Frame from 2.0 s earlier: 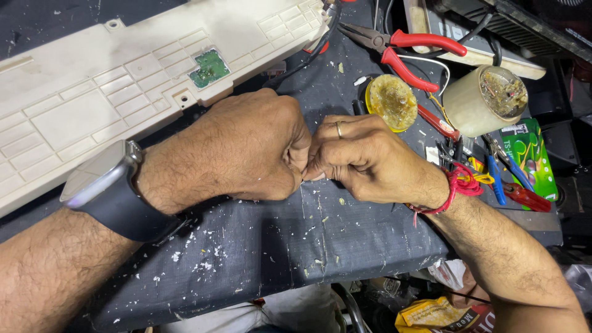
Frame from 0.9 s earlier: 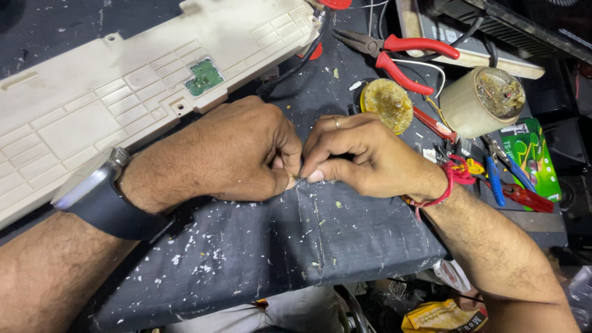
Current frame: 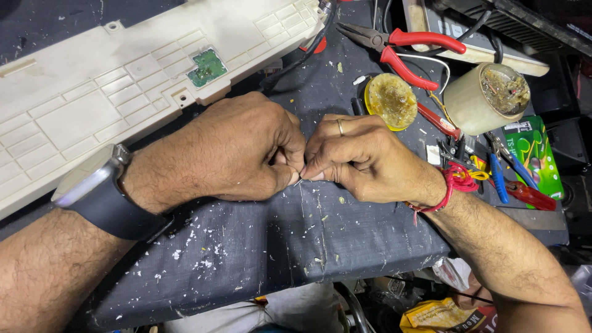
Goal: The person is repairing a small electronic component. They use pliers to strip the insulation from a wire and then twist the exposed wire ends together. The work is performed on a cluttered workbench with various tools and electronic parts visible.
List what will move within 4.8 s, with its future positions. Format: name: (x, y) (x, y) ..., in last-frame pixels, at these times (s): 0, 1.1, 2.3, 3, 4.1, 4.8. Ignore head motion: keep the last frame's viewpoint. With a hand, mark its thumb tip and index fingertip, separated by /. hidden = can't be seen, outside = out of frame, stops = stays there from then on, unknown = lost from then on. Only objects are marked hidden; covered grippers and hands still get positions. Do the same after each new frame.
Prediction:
left hand: (286, 172)/(289, 175) (276, 167)/(288, 179) (294, 187)/(296, 182) (291, 183)/(292, 179) (286, 182)/(293, 179) (297, 191)/(296, 177)
right hand: (313, 179)/(312, 175) (307, 185)/(311, 181) (325, 183)/(323, 173) (317, 185)/(313, 176) (319, 184)/(314, 175) (326, 174)/(320, 172)

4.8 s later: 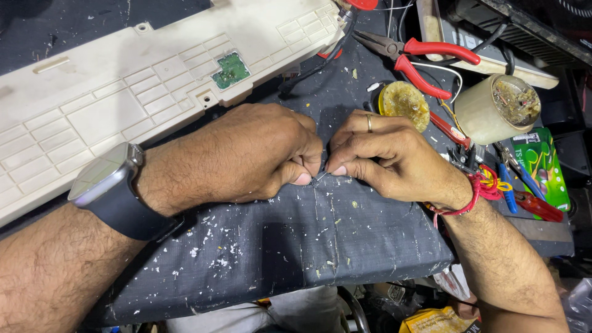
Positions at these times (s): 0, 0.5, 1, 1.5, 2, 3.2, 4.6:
red-handled long-nose pliers: (402, 54) (402, 54) (402, 54) (402, 54) (411, 54) (397, 176) (406, 188)
small black electronic component: (314, 179) (315, 179) (317, 182) (324, 179) (343, 127) (342, 112) (364, 123)
short thin metal wire: (322, 176) (324, 177) (330, 150) hidden hidden hidden hidden
left hand: (310, 188)/(309, 174) (310, 191)/(314, 176) (311, 191)/(320, 175) (325, 185)/(320, 173) (334, 125)/(339, 130) (335, 103)/(336, 131) (358, 121)/(359, 120)
right hand: (338, 173)/(332, 170) (338, 176)/(332, 171) (344, 155)/(342, 147) (355, 137)/(359, 121) (407, 58)/(430, 33) (372, 208)/(389, 164) (376, 208)/(381, 162)

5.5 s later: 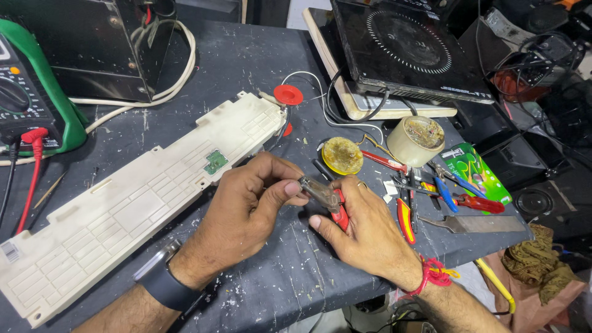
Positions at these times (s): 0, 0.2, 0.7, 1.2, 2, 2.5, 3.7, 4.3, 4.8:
small black electronic component: (303, 182) (304, 183) (313, 191) (318, 197) (315, 197) (319, 193) (322, 199) (318, 193) (310, 185)
left hand: (295, 183)/(301, 186) (296, 182)/(300, 186) (310, 194)/(308, 189) (314, 203)/(308, 195) (317, 210)/(327, 185) (316, 203)/(330, 180) (312, 208)/(330, 183) (314, 207)/(321, 178) (292, 211)/(301, 181)
right hand: (315, 224)/(331, 197) (324, 223)/(331, 186) (332, 205)/(344, 187) (335, 205)/(341, 191) (328, 216)/(328, 201) (327, 215)/(321, 196) (323, 223)/(309, 201) (319, 222)/(314, 204) (325, 215)/(327, 185)

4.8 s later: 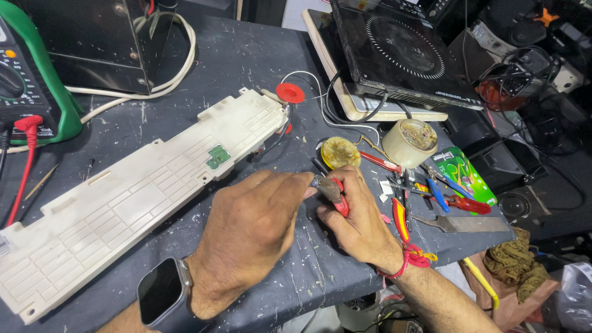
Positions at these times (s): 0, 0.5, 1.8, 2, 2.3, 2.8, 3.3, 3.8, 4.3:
red-handled long-nose pliers: (337, 196) (332, 201) (356, 184) (345, 188) (341, 189) (341, 215) (318, 208) (342, 200) (323, 188)
small black electronic component: (315, 182) (311, 179) (312, 188) (314, 192) (312, 194) (306, 179) (301, 170) (311, 179) (301, 174)
left hand: (297, 207)/(307, 178) (295, 199)/(305, 173) (310, 199)/(312, 183) (312, 202)/(315, 184) (309, 201)/(317, 187) (304, 191)/(308, 180) (301, 179)/(303, 169) (308, 190)/(309, 173) (297, 186)/(293, 177)
right hand: (324, 214)/(326, 184) (321, 220)/(320, 181) (349, 194)/(360, 151) (349, 197)/(354, 151) (345, 198)/(348, 151) (333, 257)/(324, 232) (287, 258)/(335, 189) (328, 226)/(325, 198) (315, 226)/(297, 186)

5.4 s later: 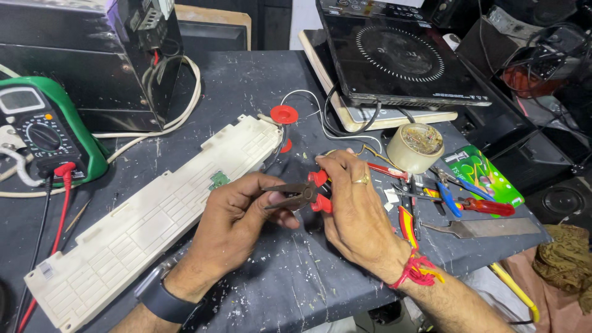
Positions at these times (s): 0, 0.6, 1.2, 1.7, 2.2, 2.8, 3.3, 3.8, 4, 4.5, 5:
red-handled long-nose pliers: (314, 192) (316, 196) (312, 200) (308, 205) (317, 209) (299, 201) (287, 197) (289, 189) (281, 189) stops
small black electronic component: (283, 192) (282, 193) (288, 193) (287, 195) (288, 208) (257, 199) (256, 200) (253, 184) (253, 178) (256, 182) (262, 187)
left hand: (278, 193)/(292, 193) (280, 199)/(294, 198) (282, 204)/(293, 200) (285, 206)/(291, 205) (295, 223)/(289, 211) (271, 208)/(253, 192) (271, 209)/(255, 198) (253, 193)/(247, 171) (249, 198)/(248, 178) (251, 197)/(246, 191) (263, 201)/(252, 201)
right hand: (331, 203)/(323, 157) (315, 204)/(314, 173) (290, 224)/(288, 201) (283, 227)/(286, 209) (296, 224)/(291, 209) (287, 245)/(275, 224) (263, 226)/(262, 206) (262, 212)/(259, 209) (263, 222)/(258, 207) (267, 201)/(267, 186) (274, 207)/(271, 185)

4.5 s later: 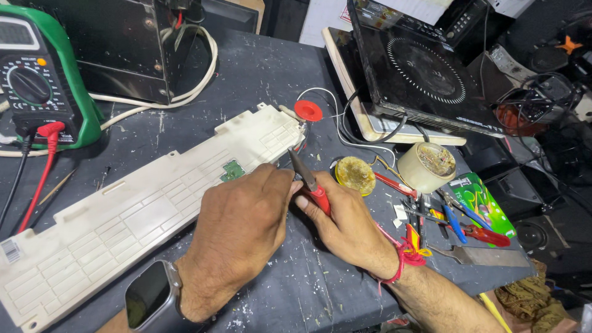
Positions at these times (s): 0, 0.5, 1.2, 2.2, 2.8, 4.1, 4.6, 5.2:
red-handled long-nose pliers: (314, 188) (314, 192) (313, 189) (318, 207) (320, 209) (330, 183) (325, 185) (320, 193)
small black electronic component: (299, 179) (303, 184) hidden hidden hidden (314, 187) (312, 187) hidden
left hand: (292, 194)/(287, 186) (303, 200)/(289, 197) (283, 204)/(284, 192) (288, 217)/(285, 211) (291, 218)/(292, 213) (297, 205)/(315, 188) (296, 209)/(311, 194) (307, 196)/(294, 209)
right hand: (298, 200)/(297, 184) (302, 206)/(304, 183) (308, 202)/(301, 171) (299, 221)/(303, 204) (298, 220)/(298, 208) (316, 195)/(308, 169) (307, 194)/(304, 169) (306, 199)/(304, 179)

